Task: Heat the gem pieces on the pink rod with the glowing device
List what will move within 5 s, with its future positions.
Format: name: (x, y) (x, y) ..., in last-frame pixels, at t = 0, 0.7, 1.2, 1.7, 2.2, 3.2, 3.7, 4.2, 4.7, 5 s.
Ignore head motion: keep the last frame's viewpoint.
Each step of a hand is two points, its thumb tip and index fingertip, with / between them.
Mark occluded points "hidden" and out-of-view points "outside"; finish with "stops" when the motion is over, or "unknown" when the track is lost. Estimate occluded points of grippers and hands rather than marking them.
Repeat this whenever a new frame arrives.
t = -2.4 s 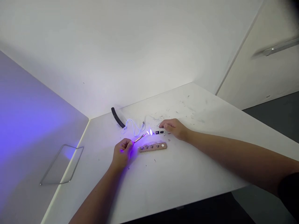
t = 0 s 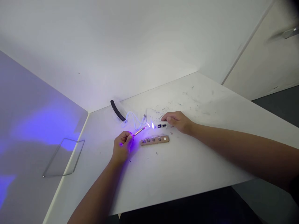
pink metal rod: (136, 134) (137, 135) (137, 135) (137, 135) (137, 134) (136, 134) (139, 138) (140, 142) (142, 143) (142, 144)
white handheld UV lamp: (164, 126) (164, 125) (164, 126) (164, 124) (161, 119) (161, 121) (154, 126) stops
small metal stand with nail tip: (147, 126) (148, 128) (148, 129) (148, 128) (148, 128) (148, 128) (151, 131) (155, 135) (155, 136) (156, 138)
left hand: (133, 135)/(132, 139) (133, 135)/(133, 138) (134, 136)/(133, 138) (133, 135)/(133, 138) (133, 135)/(132, 138) (132, 136)/(132, 138) (134, 139)/(134, 141) (136, 144)/(136, 147) (139, 146)/(138, 147) (139, 146)/(138, 148)
right hand: (165, 117)/(162, 122) (165, 117)/(162, 122) (165, 118)/(162, 122) (166, 116)/(163, 122) (163, 116)/(163, 117) (164, 122)/(161, 116) (160, 126)/(157, 116) (154, 137)/(153, 124) (154, 140)/(152, 130) (154, 141)/(152, 131)

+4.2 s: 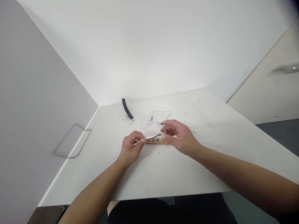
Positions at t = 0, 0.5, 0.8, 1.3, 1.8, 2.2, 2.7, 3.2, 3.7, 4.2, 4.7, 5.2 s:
pink metal rod: (148, 138) (149, 139) (150, 140) (150, 141) (152, 145) (153, 150) (154, 152) (154, 156) (153, 157) stops
small metal stand with nail tip: (162, 134) (163, 134) (163, 136) (163, 137) (167, 141) (167, 147) (168, 149) (168, 153) (168, 154) stops
left hand: (144, 139)/(143, 141) (146, 141)/(145, 142) (147, 141)/(145, 143) (147, 142)/(145, 144) (148, 146)/(147, 148) (150, 150)/(148, 152) (151, 151)/(149, 154) (150, 153)/(151, 157) (150, 154)/(151, 157) (150, 155)/(152, 158) stops
right hand: (163, 135)/(162, 124) (162, 137)/(161, 129) (161, 138)/(161, 130) (162, 139)/(160, 131) (165, 146)/(160, 131) (167, 151)/(158, 131) (169, 153)/(158, 131) (170, 159)/(157, 136) (170, 162)/(157, 137) stops

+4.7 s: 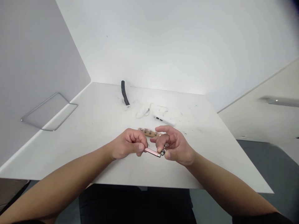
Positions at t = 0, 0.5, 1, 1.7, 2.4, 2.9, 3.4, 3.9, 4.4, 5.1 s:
pink metal rod: (148, 150) (148, 151) (148, 151) (144, 143) (137, 127) (136, 125) (136, 125) (136, 125) (136, 123) (133, 121)
wooden base with nail stands: (152, 134) (152, 134) (152, 134) (152, 134) (152, 134) (152, 134) (152, 134) (152, 134) (151, 134) (180, 143)
small metal stand with nail tip: (164, 151) (164, 150) (163, 150) (171, 136) (161, 136) (160, 135) (160, 135) (160, 135) (160, 135) (193, 151)
left hand: (145, 147)/(144, 149) (145, 147)/(144, 149) (145, 147)/(144, 150) (140, 139)/(138, 142) (133, 124)/(132, 128) (132, 122)/(131, 126) (132, 122)/(131, 125) (132, 122)/(131, 126) (132, 122)/(131, 125) (130, 119)/(128, 123)
right hand: (165, 158)/(157, 130) (165, 158)/(157, 130) (165, 158)/(157, 130) (171, 142)/(167, 122) (165, 135)/(159, 121) (164, 135)/(157, 124) (164, 135)/(156, 125) (163, 135)/(156, 126) (163, 138)/(156, 124) (191, 152)/(193, 135)

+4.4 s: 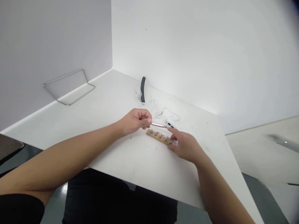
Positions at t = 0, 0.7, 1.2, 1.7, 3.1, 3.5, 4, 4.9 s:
pink metal rod: (155, 124) (152, 121) (150, 122) (150, 125) (153, 124) (161, 132) (164, 140) (166, 135)
wooden base with nail stands: (160, 138) (186, 156) (207, 142) (207, 128) stops
small metal stand with nail tip: (171, 142) (199, 168) (213, 150) (211, 133) stops
left hand: (152, 121)/(149, 123) (149, 117)/(146, 121) (148, 119)/(143, 123) (150, 120)/(143, 126) (153, 123)/(149, 124) (157, 130)/(156, 132) (160, 141)/(164, 142) (160, 139)/(160, 139)
right hand: (171, 145)/(167, 130) (196, 168)/(202, 151) (213, 152)/(226, 147) (209, 135)/(223, 132) (148, 158)/(150, 129) (148, 158)/(158, 124) (148, 159)/(158, 125) (150, 150)/(164, 121)

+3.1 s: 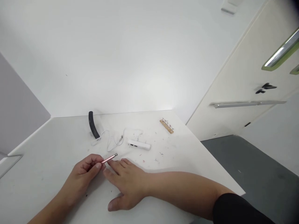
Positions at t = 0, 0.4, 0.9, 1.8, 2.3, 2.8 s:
pink metal rod: (106, 161) (117, 164) (121, 171) (123, 164) (122, 168) (124, 172)
left hand: (102, 161)/(102, 163) (110, 166)/(112, 167) (117, 176)/(123, 174) (117, 174)/(119, 172) (88, 157)/(88, 159) outside
right hand: (105, 213)/(101, 170) (110, 208)/(107, 159) (109, 211)/(106, 162) (111, 194)/(114, 151) (122, 179)/(116, 151) (122, 178)/(110, 166)

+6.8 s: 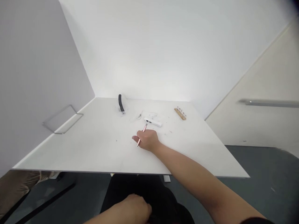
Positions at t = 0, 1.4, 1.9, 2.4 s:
pink metal rod: (142, 135) (137, 131) (138, 129) (139, 129)
right hand: (134, 136)/(141, 138) (136, 134)/(135, 132) (140, 133)/(137, 131) (138, 131)/(137, 129)

